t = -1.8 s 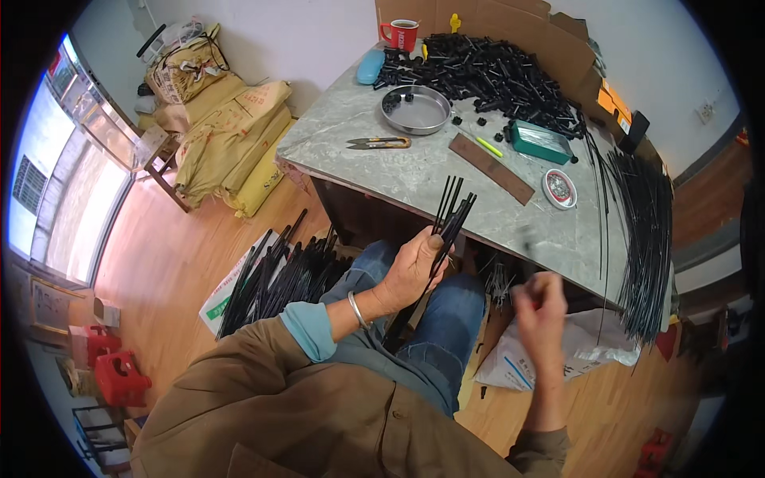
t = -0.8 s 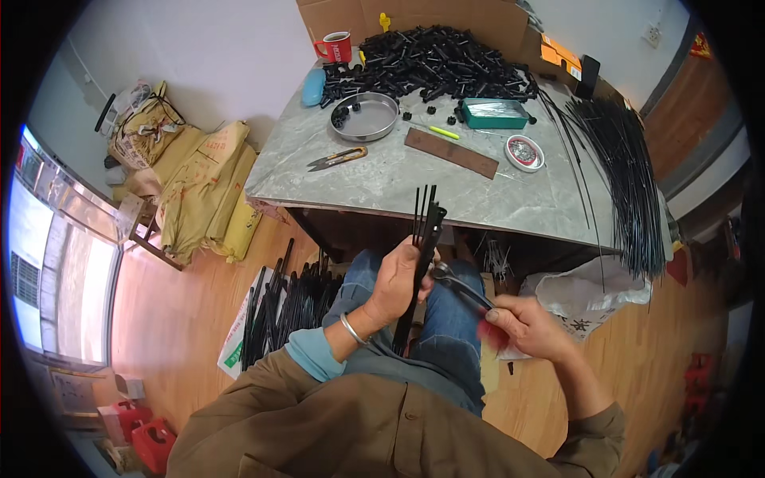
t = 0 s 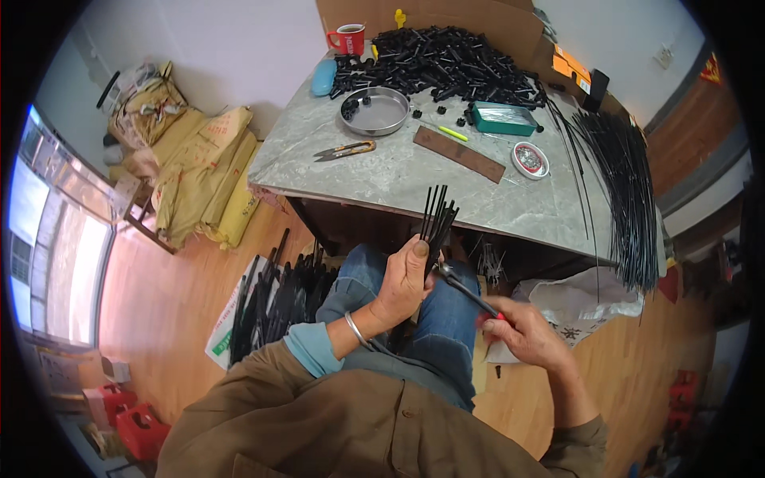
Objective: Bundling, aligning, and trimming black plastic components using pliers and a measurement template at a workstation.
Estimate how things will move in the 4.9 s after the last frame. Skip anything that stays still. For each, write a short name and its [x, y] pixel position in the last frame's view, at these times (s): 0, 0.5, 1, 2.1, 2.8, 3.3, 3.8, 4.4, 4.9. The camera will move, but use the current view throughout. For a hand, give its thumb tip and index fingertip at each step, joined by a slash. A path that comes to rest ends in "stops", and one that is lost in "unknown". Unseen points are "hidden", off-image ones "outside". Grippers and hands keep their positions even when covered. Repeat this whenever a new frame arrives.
red-handled pincer pliers: [480, 304] [486, 311] [475, 319] [499, 285] [488, 297] [474, 252] [489, 256] [495, 284] [475, 324]
left hand: [420, 238]/[439, 257] [428, 241]/[444, 260] [434, 240]/[452, 265] [419, 228]/[446, 257] [427, 229]/[449, 274] [419, 230]/[443, 264] [420, 232]/[439, 261] [427, 230]/[441, 264] [434, 229]/[447, 257]
right hand: [484, 323]/[490, 318] [482, 334]/[479, 321] [468, 333]/[460, 343] [512, 305]/[527, 286] [495, 300]/[507, 291] [449, 276]/[478, 263] [462, 266]/[481, 269] [509, 299]/[511, 287] [475, 352]/[470, 337]

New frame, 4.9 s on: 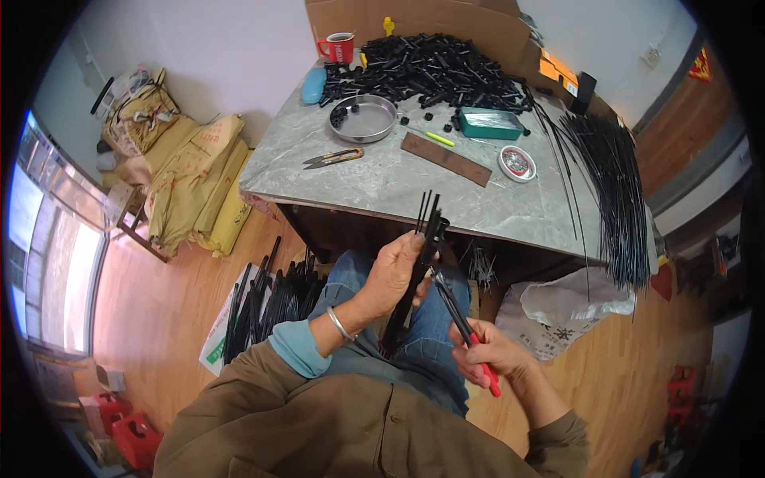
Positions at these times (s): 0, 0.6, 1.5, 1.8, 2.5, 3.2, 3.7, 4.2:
red-handled pincer pliers: [463, 326] [469, 312] [471, 315] [471, 311] [466, 309] [460, 308] [465, 337] [460, 326]
left hand: [418, 234]/[433, 261] [414, 255]/[431, 266] [409, 245]/[427, 270] [412, 242]/[428, 267] [411, 245]/[427, 259] [410, 242]/[429, 260] [428, 258]/[445, 284] [421, 241]/[442, 270]
right hand: [463, 354]/[458, 339] [473, 348]/[477, 332] [483, 346]/[482, 324] [481, 336]/[494, 315] [480, 335]/[488, 310] [473, 338]/[477, 315] [473, 376]/[472, 368] [463, 346]/[462, 355]

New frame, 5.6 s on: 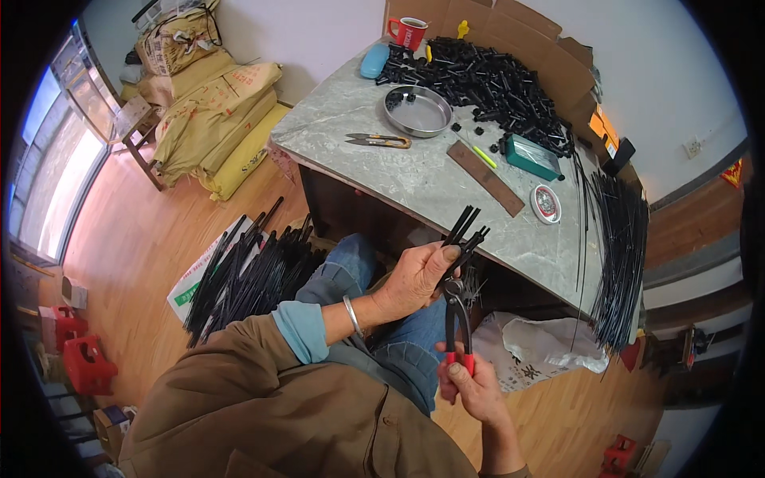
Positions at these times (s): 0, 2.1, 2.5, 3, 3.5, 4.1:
bundle of black rods: [435, 282] [442, 277] [439, 266] [433, 247] [426, 248] [437, 261]
red-handled pincer pliers: [458, 335] [460, 329] [556, 212] [553, 195] [548, 196] [563, 188]
left hand: [452, 247]/[454, 274] [460, 239]/[460, 272] [452, 229]/[458, 261] [445, 208]/[457, 249] [433, 207]/[449, 246] [447, 222]/[457, 257]
right hand: [445, 367]/[444, 346] [449, 345]/[440, 355] [555, 222]/[559, 228] [550, 206]/[556, 213] [550, 206]/[556, 207] [558, 195]/[563, 207]

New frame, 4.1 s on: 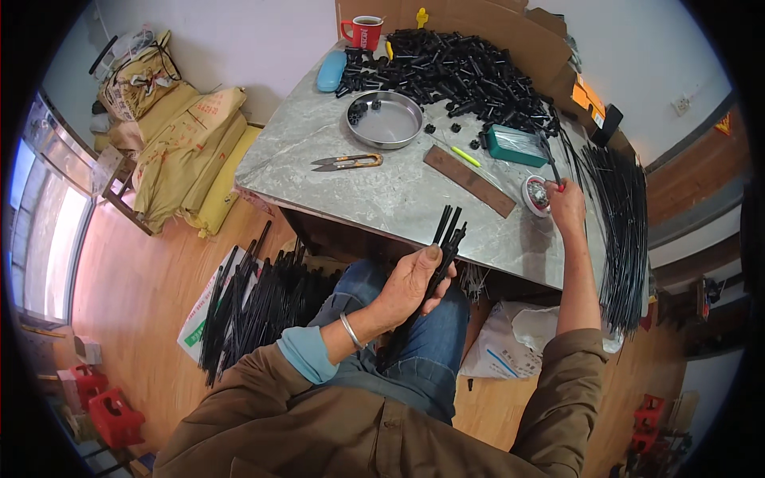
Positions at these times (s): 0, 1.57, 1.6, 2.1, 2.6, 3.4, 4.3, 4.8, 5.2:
bundle of black rods: [429, 287] [441, 316] stops
red-handled pincer pliers: [556, 174] [515, 288] [514, 288] [505, 290] [498, 291] [495, 291] [498, 291] [500, 295] [499, 300]
left hand: [434, 246]/[450, 277] [452, 285]/[471, 300] [454, 286]/[472, 301] [451, 289]/[469, 290] [451, 287]/[465, 282] [455, 287]/[466, 284] [457, 288]/[463, 286] stops
right hand: [551, 183]/[558, 194] [485, 282]/[476, 284] [485, 282]/[477, 285] [497, 284]/[475, 294] [477, 297]/[461, 304] [470, 298]/[460, 312] [473, 289]/[460, 303] stops

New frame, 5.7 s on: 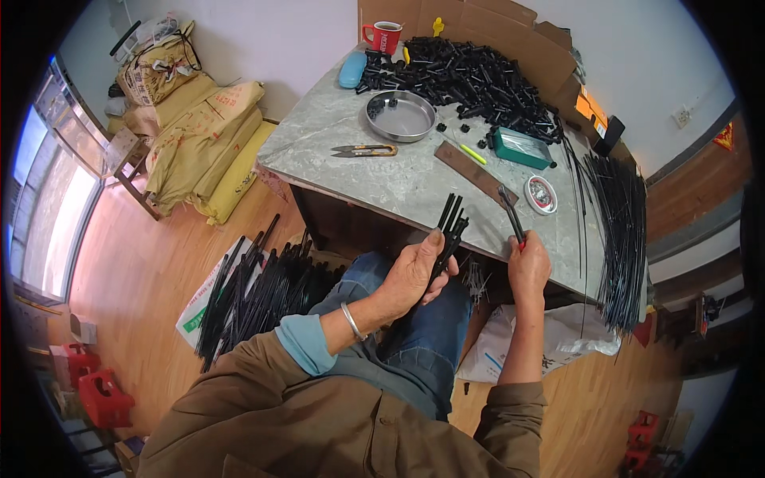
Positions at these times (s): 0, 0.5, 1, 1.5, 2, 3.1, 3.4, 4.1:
bundle of black rods: [430, 276] [429, 268] [442, 276] [441, 276] [448, 289] [436, 273] [432, 269] [441, 277]
red-handled pincer pliers: [516, 227] [485, 317] [484, 324] [476, 324] [490, 332] [511, 256] [508, 269] [510, 275]
left hand: [435, 230]/[450, 272] [435, 227]/[448, 267] [454, 239]/[459, 270] [453, 236]/[457, 270] [462, 249]/[472, 294] [444, 225]/[455, 267] [443, 222]/[454, 261] [455, 237]/[464, 263]
right hand: [515, 240]/[525, 242] [478, 336]/[466, 323] [484, 343]/[470, 333] [470, 336]/[463, 344] [486, 349]/[486, 364] [518, 259]/[521, 236] [512, 268]/[517, 248] [487, 270]/[480, 277]

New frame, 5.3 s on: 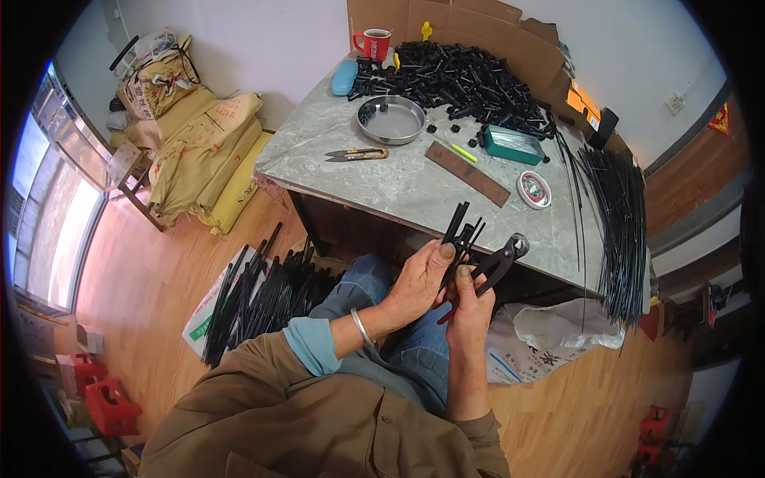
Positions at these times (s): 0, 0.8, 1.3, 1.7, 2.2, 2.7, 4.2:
bundle of black rods: [439, 283] [438, 282] [422, 271] [439, 283] [430, 286] [426, 282] [448, 298]
red-handled pincer pliers: [489, 272] [484, 272] [472, 327] [465, 342] [476, 339] [476, 335] [499, 219]
left hand: [449, 245]/[458, 263] [444, 243]/[464, 265] [429, 226]/[445, 265] [449, 244]/[459, 285] [438, 244]/[453, 287] [432, 236]/[449, 281] [338, 229]/[373, 242]
right hand: [464, 267]/[453, 271] [464, 265]/[457, 271] [459, 336]/[451, 335] [462, 342]/[438, 345] [458, 340]/[458, 357] [463, 333]/[453, 335] [523, 320]/[506, 313]

